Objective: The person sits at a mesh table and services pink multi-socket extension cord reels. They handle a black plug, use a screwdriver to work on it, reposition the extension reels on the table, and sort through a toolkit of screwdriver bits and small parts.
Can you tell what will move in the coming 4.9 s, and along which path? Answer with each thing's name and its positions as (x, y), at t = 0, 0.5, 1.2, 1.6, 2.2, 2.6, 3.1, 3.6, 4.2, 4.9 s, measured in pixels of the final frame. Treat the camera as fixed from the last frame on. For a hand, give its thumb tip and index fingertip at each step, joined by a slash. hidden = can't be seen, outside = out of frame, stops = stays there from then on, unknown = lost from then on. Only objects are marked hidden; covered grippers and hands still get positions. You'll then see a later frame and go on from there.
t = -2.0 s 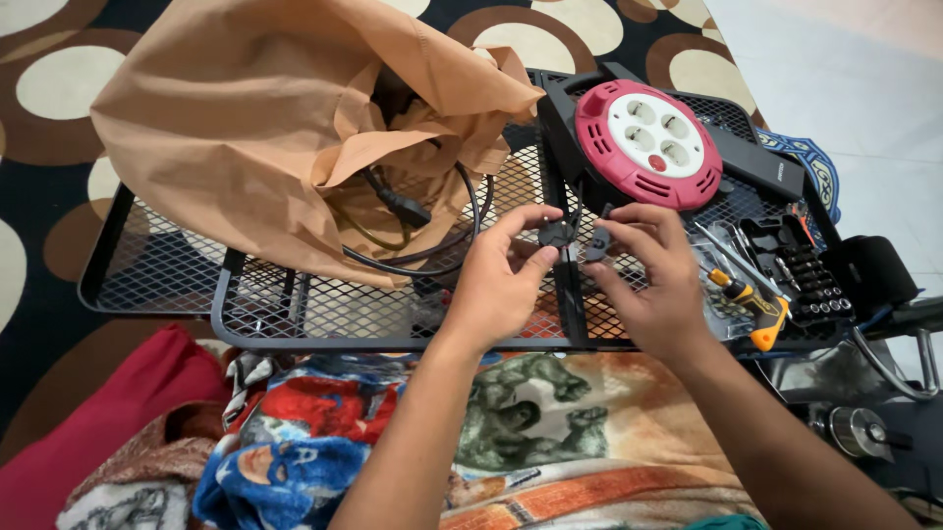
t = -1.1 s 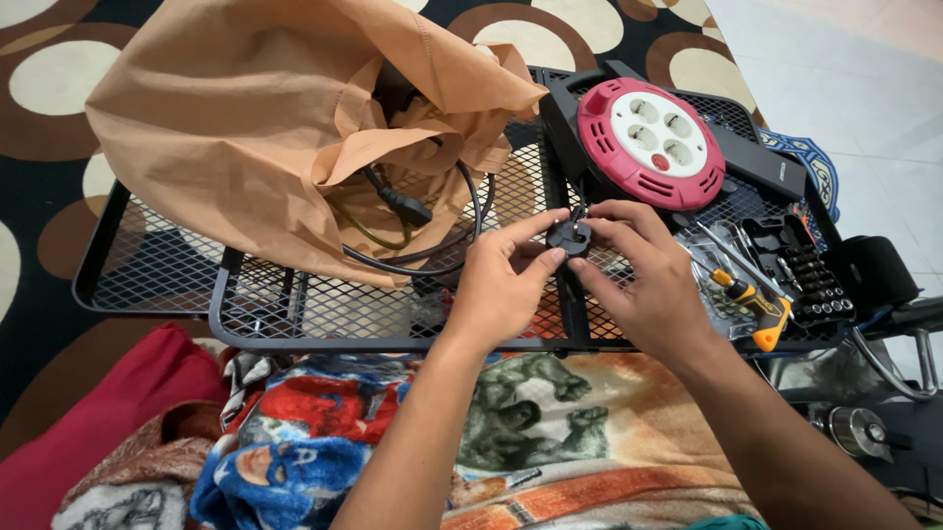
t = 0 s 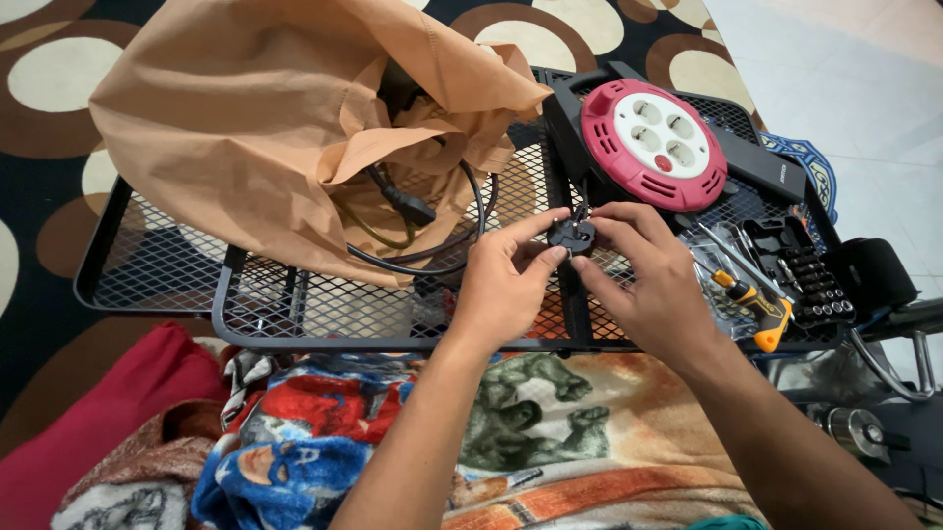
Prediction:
black electrical plug: (570, 237) (568, 235) (554, 224) (551, 222) (524, 258) (531, 255) (543, 265) (532, 259) (517, 274) (541, 292)
left hand: (561, 252)/(568, 214) (557, 251)/(564, 209) (543, 240)/(549, 203) (559, 239)/(551, 200) (504, 246)/(487, 219) (504, 229)/(508, 237) (531, 233)/(534, 266) (552, 259)/(529, 259) (512, 240)/(528, 270) (556, 247)/(560, 287)
right hand: (579, 262)/(589, 225) (573, 262)/(583, 225) (559, 243)/(568, 213) (561, 245)/(561, 211) (556, 278)/(564, 216) (561, 266)/(546, 216) (561, 261)/(552, 246) (567, 265)/(562, 234) (564, 261)/(553, 238) (560, 261)/(544, 256)

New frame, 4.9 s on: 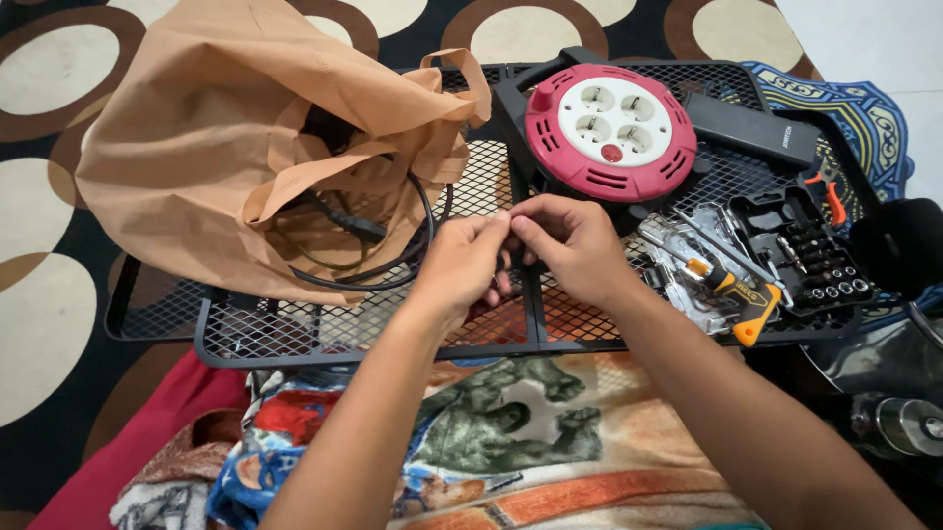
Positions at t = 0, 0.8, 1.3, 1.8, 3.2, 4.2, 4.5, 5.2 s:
black electrical plug: (502, 250) (509, 243) (502, 222) (486, 219) (486, 221) (501, 227) stops
left hand: (508, 209)/(519, 245) (537, 260)/(512, 246) (514, 234)/(502, 227) (502, 226)/(490, 230) (505, 229)/(495, 224) (519, 246)/(507, 228) stops
right hand: (516, 222)/(505, 219) (542, 214)/(533, 215) (537, 199)/(522, 196) (672, 248)/(672, 231) (588, 228)/(591, 216) (528, 228)/(533, 221) (525, 225)/(529, 214) (529, 230)/(536, 224)

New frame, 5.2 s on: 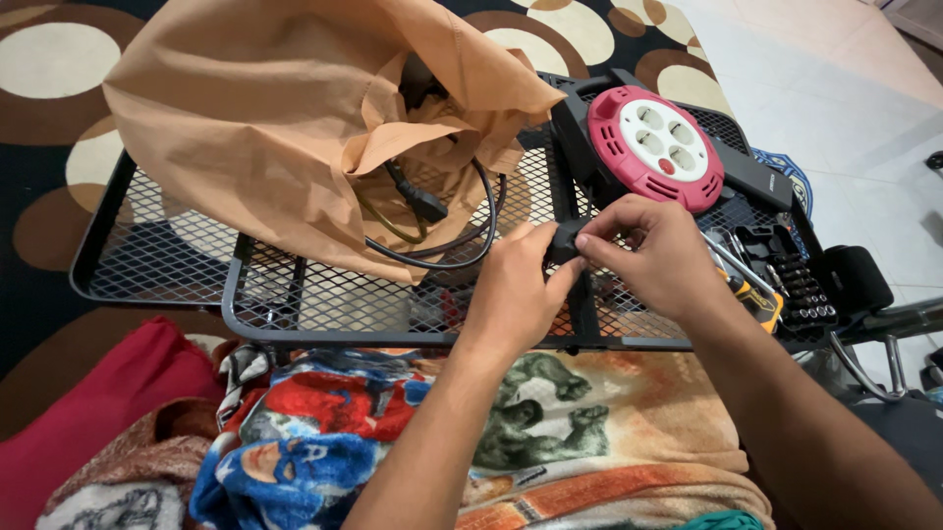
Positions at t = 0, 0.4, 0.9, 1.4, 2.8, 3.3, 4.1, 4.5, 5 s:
black electrical plug: (564, 243) (560, 236) (555, 238) (551, 238) (567, 249) (568, 249) (569, 250) (574, 255) (578, 261)
silver screwdriver: (740, 265) (740, 265) (740, 265) (750, 253) (641, 271) (643, 271) (642, 278) (654, 283) (675, 278)
left hand: (580, 263)/(568, 241) (586, 249)/(557, 245) (578, 253)/(553, 233) (575, 253)/(555, 239) (590, 267)/(575, 242) (591, 265)/(575, 242) (583, 271)/(570, 234) (587, 274)/(569, 230) (593, 282)/(574, 236)
right hand: (581, 244)/(584, 239) (647, 254)/(644, 229) (738, 283)/(744, 266) (724, 275)/(732, 262) (649, 282)/(645, 263) (654, 278)/(651, 263) (647, 291)/(649, 274) (640, 286)/(642, 292) (638, 291)/(641, 293)

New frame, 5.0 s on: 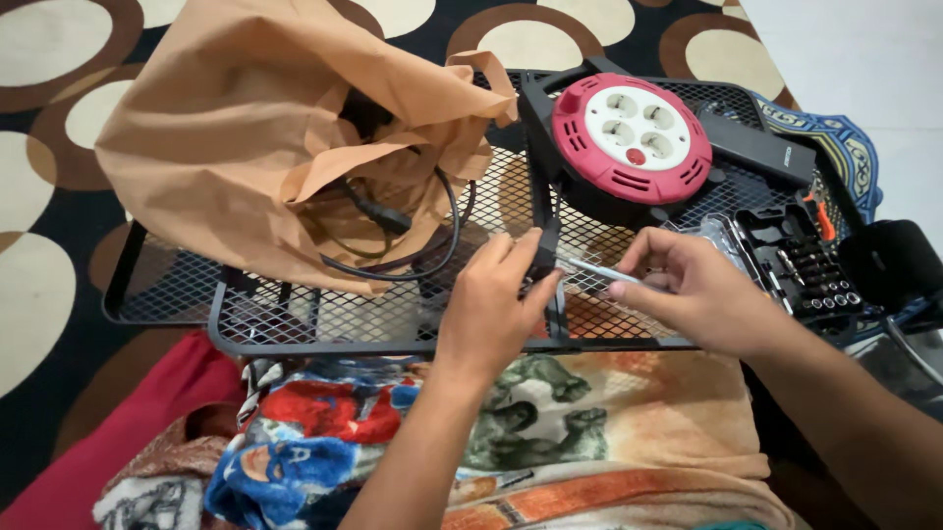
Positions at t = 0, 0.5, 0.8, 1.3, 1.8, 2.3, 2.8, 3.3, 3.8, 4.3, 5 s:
black electrical plug: (542, 255) (536, 253) (542, 251) (550, 247) (549, 249) (548, 243) (538, 244) (540, 241) (560, 243) (579, 243) (554, 257)
silver screwdriver: (604, 272) (597, 262) (601, 264) (605, 260) (604, 262) (608, 268) (595, 259) (586, 254) (609, 255) (625, 280) (716, 247)
left hand: (558, 276)/(537, 230) (552, 271)/(534, 226) (556, 272)/(537, 225) (566, 270)/(543, 226) (567, 265)/(549, 231) (562, 263)/(545, 226) (553, 259)/(534, 222) (557, 261)/(539, 237) (577, 259)/(555, 224) (577, 275)/(575, 225) (808, 398)/(799, 333)
right hand: (618, 281)/(624, 282) (613, 277)/(617, 268) (620, 276)/(631, 271) (636, 276)/(652, 274) (626, 257)/(643, 275) (615, 270)/(629, 273) (609, 265)/(614, 266) (607, 263)/(615, 261) (619, 257)/(628, 268) (630, 277)/(630, 299) (721, 262)/(731, 254)

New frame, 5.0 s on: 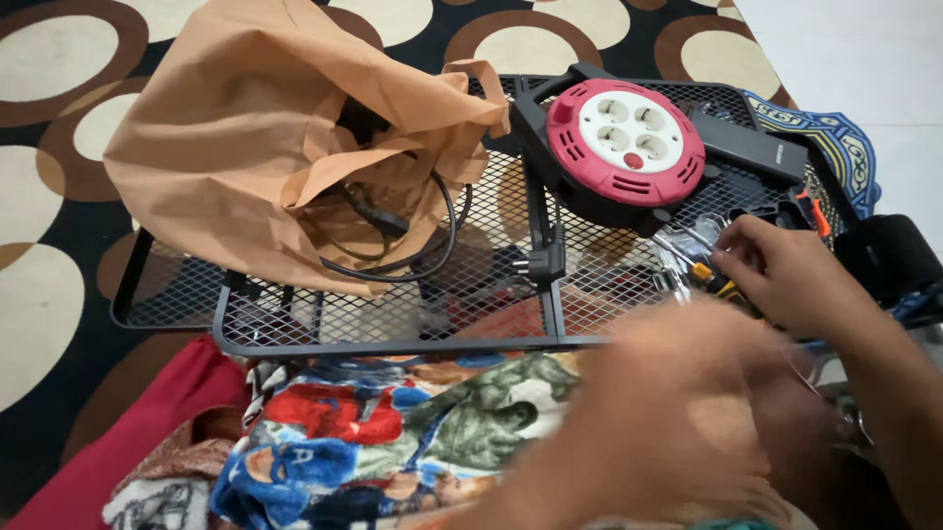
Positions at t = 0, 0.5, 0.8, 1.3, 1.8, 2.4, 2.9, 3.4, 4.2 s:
black electrical plug: (545, 262) (545, 262) (545, 262) (545, 262) (588, 242) (610, 236) (610, 236) (610, 236) hidden
pink extension cord reel: (625, 140) (625, 140) (625, 140) (622, 140) (611, 136) (613, 133) (614, 129) (613, 120) (613, 120)
tan fabric bag: (292, 143) (292, 143) (292, 143) (292, 143) (292, 143) (292, 143) (293, 137) (280, 140) (276, 106)
left hand: (788, 395)/(778, 331) (779, 302)/(752, 215) (767, 311)/(729, 219) (570, 289)/(524, 236) (607, 266)/(570, 253) (478, 186)/(473, 175) (325, 193)/(277, 172) (321, 177)/(255, 156) (348, 166)/(249, 71)
right hand: (716, 262)/(727, 254) (708, 260)/(724, 240) (588, 298)/(596, 264) (638, 235)/(664, 151) (623, 230)/(646, 154) (618, 247)/(639, 155) (622, 244)/(642, 145) (429, 230)/(436, 156) (358, 169)/(361, 104)

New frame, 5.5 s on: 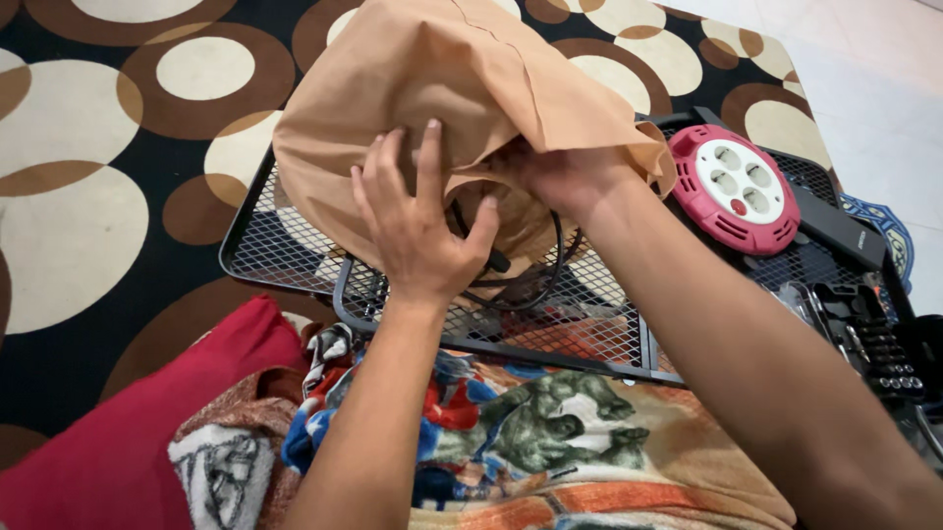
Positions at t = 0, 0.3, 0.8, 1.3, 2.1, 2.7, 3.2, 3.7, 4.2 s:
pink extension cord reel: (513, 153) (560, 181) (603, 245) (656, 336) (645, 268) (587, 252) stops
tan fabric bag: (449, 125) (460, 131) (458, 125) (464, 134) (418, 123) (356, 123) (338, 130) (399, 135) (342, 141)
black power cord: (497, 261) (497, 261) (497, 261) (497, 261) (452, 270) (342, 262) (301, 261) hidden hidden
left hand: (493, 199)/(431, 123) (457, 187)/(396, 124) (458, 177)/(404, 120) (462, 189)/(408, 131) (355, 192)/(351, 137) (311, 191)/(296, 168) (288, 197)/(249, 180) (468, 180)/(424, 93) (367, 193)/(382, 182)
right hand: (541, 50)/(487, 46) (612, 97)/(557, 103) (688, 181)/(636, 173) (766, 309)/(685, 257) (656, 375)/(702, 275) (624, 334)/(599, 301) (631, 331)/(610, 296) stops

